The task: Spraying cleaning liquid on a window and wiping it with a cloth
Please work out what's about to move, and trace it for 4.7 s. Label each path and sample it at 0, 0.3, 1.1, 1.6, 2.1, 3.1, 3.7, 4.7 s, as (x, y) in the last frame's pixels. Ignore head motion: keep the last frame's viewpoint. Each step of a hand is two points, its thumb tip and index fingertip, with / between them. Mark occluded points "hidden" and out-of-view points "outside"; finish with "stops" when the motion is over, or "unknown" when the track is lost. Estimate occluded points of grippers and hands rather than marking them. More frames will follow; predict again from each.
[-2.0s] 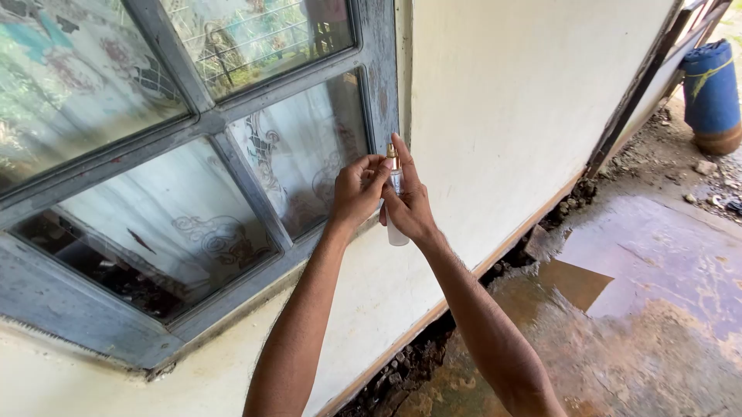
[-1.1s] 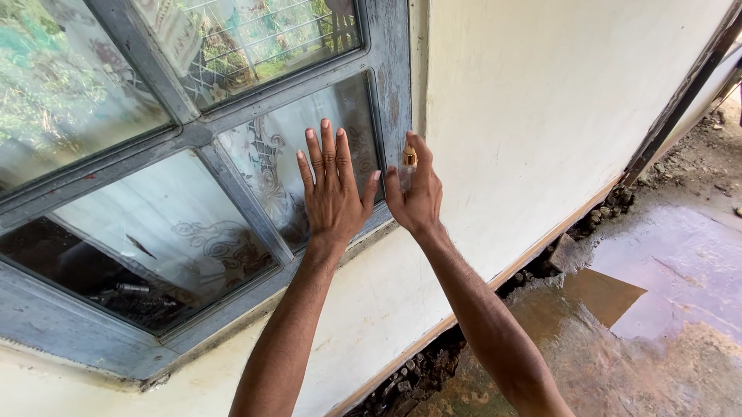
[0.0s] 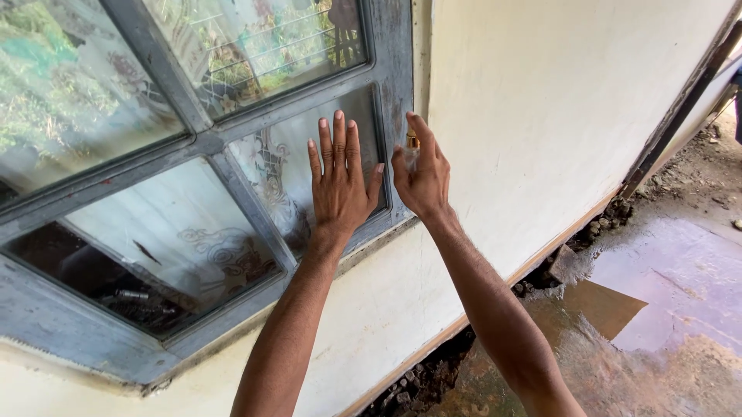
clear spray bottle with gold nozzle: (413, 162) (419, 187) (419, 234) (430, 188) (406, 152) (414, 229) (414, 256) (435, 231)
left hand: (382, 161)/(354, 121) (384, 184)/(356, 148) (388, 216)/(362, 181) (387, 177)/(357, 138) (372, 150)/(339, 109) (385, 223)/(361, 189) (391, 241)/(369, 208) (388, 229)/(376, 190)
right hand: (399, 149)/(411, 112) (407, 177)/(413, 149) (406, 221)/(415, 191) (415, 177)/(429, 145) (390, 142)/(404, 106) (401, 220)/(409, 194) (404, 248)/(409, 221) (421, 222)/(442, 194)

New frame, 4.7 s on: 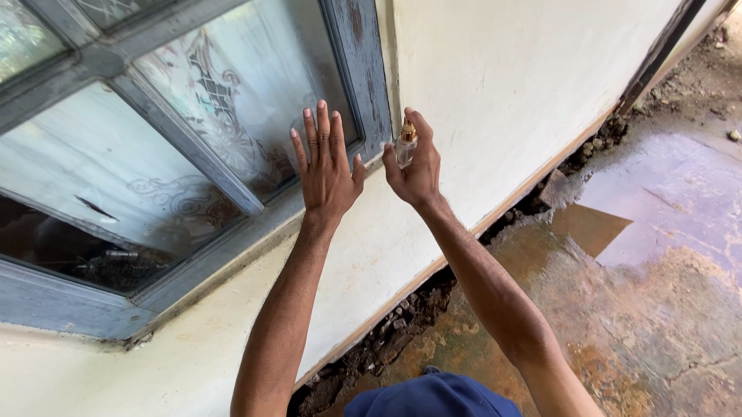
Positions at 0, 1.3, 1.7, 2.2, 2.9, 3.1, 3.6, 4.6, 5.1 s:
clear spray bottle with gold nozzle: (406, 155) (367, 109) (374, 157) (390, 191) (392, 185) (386, 158) (389, 125) (325, 130) (258, 148)
left hand: (356, 157)/(335, 112) (325, 101)/(297, 42) (348, 150)/(322, 105) (358, 186)/(336, 146) (351, 173)/(318, 138) (343, 148)/(306, 109) (357, 133)/(327, 89) (289, 156)/(240, 125) (244, 154)/(178, 128)
right hand: (390, 146)/(411, 110) (353, 99)/(361, 54) (363, 153)/(366, 113) (377, 184)/(379, 154) (380, 178)/(384, 152) (372, 150)/(381, 122) (377, 118)/(380, 82) (312, 127)/(314, 82) (245, 146)/(229, 100)

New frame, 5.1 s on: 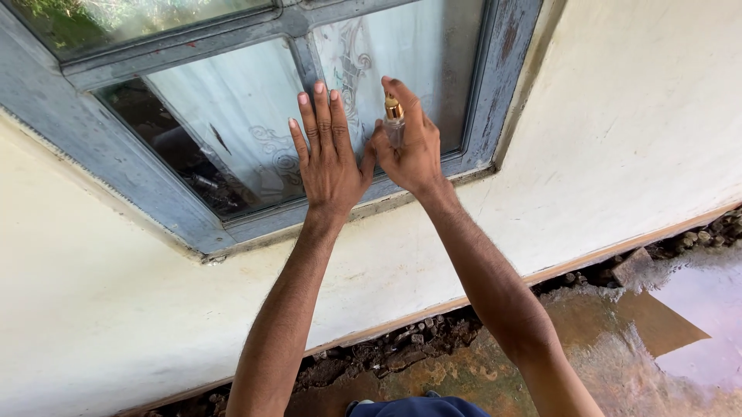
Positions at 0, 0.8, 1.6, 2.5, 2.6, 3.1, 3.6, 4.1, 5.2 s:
clear spray bottle with gold nozzle: (395, 133) (371, 199) (402, 241) (501, 186) (508, 171) (489, 91) (394, 114) (418, 160) (483, 216)
left hand: (375, 134)/(333, 95) (346, 181)/(318, 148) (374, 228)/(362, 192) (460, 180)/(451, 139) (465, 164)/(452, 121) (439, 104)/(409, 54) (365, 124)/(328, 80) (393, 161)/(369, 120) (449, 220)/(439, 179)
right hand: (383, 127)/(390, 84) (362, 190)/(356, 162) (395, 235)/(404, 207) (492, 179)/(515, 151) (497, 160)/(523, 131) (479, 77)/(504, 36) (382, 107)/(390, 64) (408, 149)/(415, 119) (475, 211)/(487, 184)

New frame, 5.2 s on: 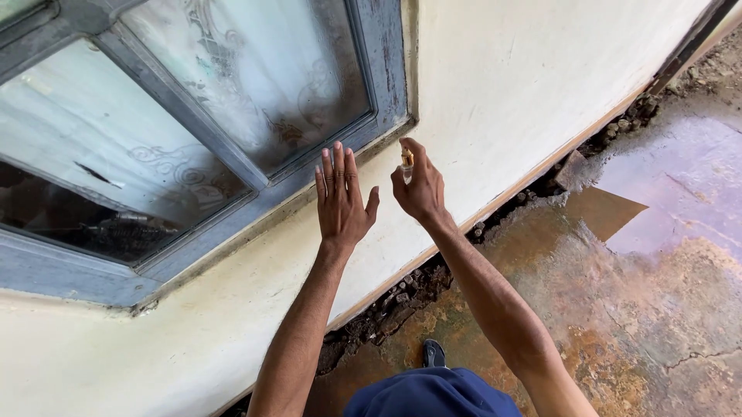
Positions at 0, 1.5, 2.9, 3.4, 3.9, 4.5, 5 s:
clear spray bottle with gold nozzle: (408, 173) (360, 224) (376, 199) (340, 216) (420, 165) (437, 172) (378, 196)
left hand: (375, 187)/(350, 149) (338, 232)/(304, 196) (355, 207)/(321, 177) (319, 221)/(277, 193) (387, 183)/(358, 146) (407, 194)/(380, 157) (358, 233)/(321, 207)
right hand: (399, 170)/(402, 139) (347, 217)/(349, 180) (364, 196)/(356, 168) (328, 214)/(315, 187) (408, 158)/(412, 125) (425, 171)/(426, 138) (366, 200)/(359, 170)

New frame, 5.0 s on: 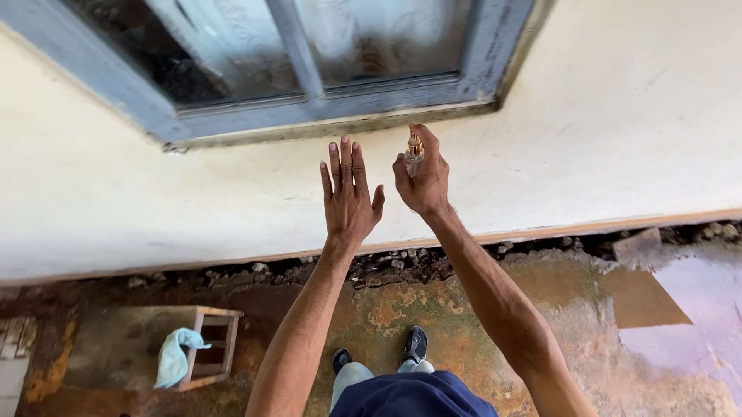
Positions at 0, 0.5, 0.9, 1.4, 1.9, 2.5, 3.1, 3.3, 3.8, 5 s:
clear spray bottle with gold nozzle: (414, 163) (345, 170) (363, 143) (436, 100) (479, 91) (373, 169) (224, 283) (180, 325) (163, 372) (165, 314)
left hand: (379, 187)/(356, 144) (323, 198)/(288, 160) (328, 180)/(294, 137) (372, 123)/(336, 68) (421, 99)/(386, 34) (359, 165)/(347, 135) (220, 290)/(210, 281) (176, 336)/(168, 329) (164, 384)/(153, 379) (185, 344)/(172, 340)
right hand: (401, 161)/(410, 128) (335, 167)/(333, 136) (349, 137)/(357, 100) (424, 83)/(446, 42) (464, 85)/(493, 30) (372, 172)/(365, 142) (218, 288)/(202, 274) (170, 335)/(150, 317) (157, 387)/(146, 368) (165, 319)/(156, 308)

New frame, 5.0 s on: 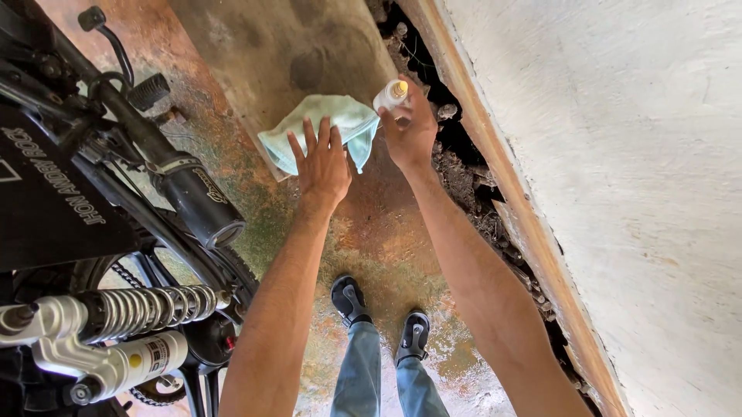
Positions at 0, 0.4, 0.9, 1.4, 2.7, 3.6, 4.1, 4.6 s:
light blue cloth: (321, 127) (335, 161) (473, 195) outside hidden hidden hidden hidden
left hand: (343, 157)/(334, 125) (349, 156)/(354, 153) (475, 187)/(482, 182) outside unknown
right hand: (383, 108)/(401, 77) (388, 149)/(403, 123) (524, 180)/(510, 188) outside unknown

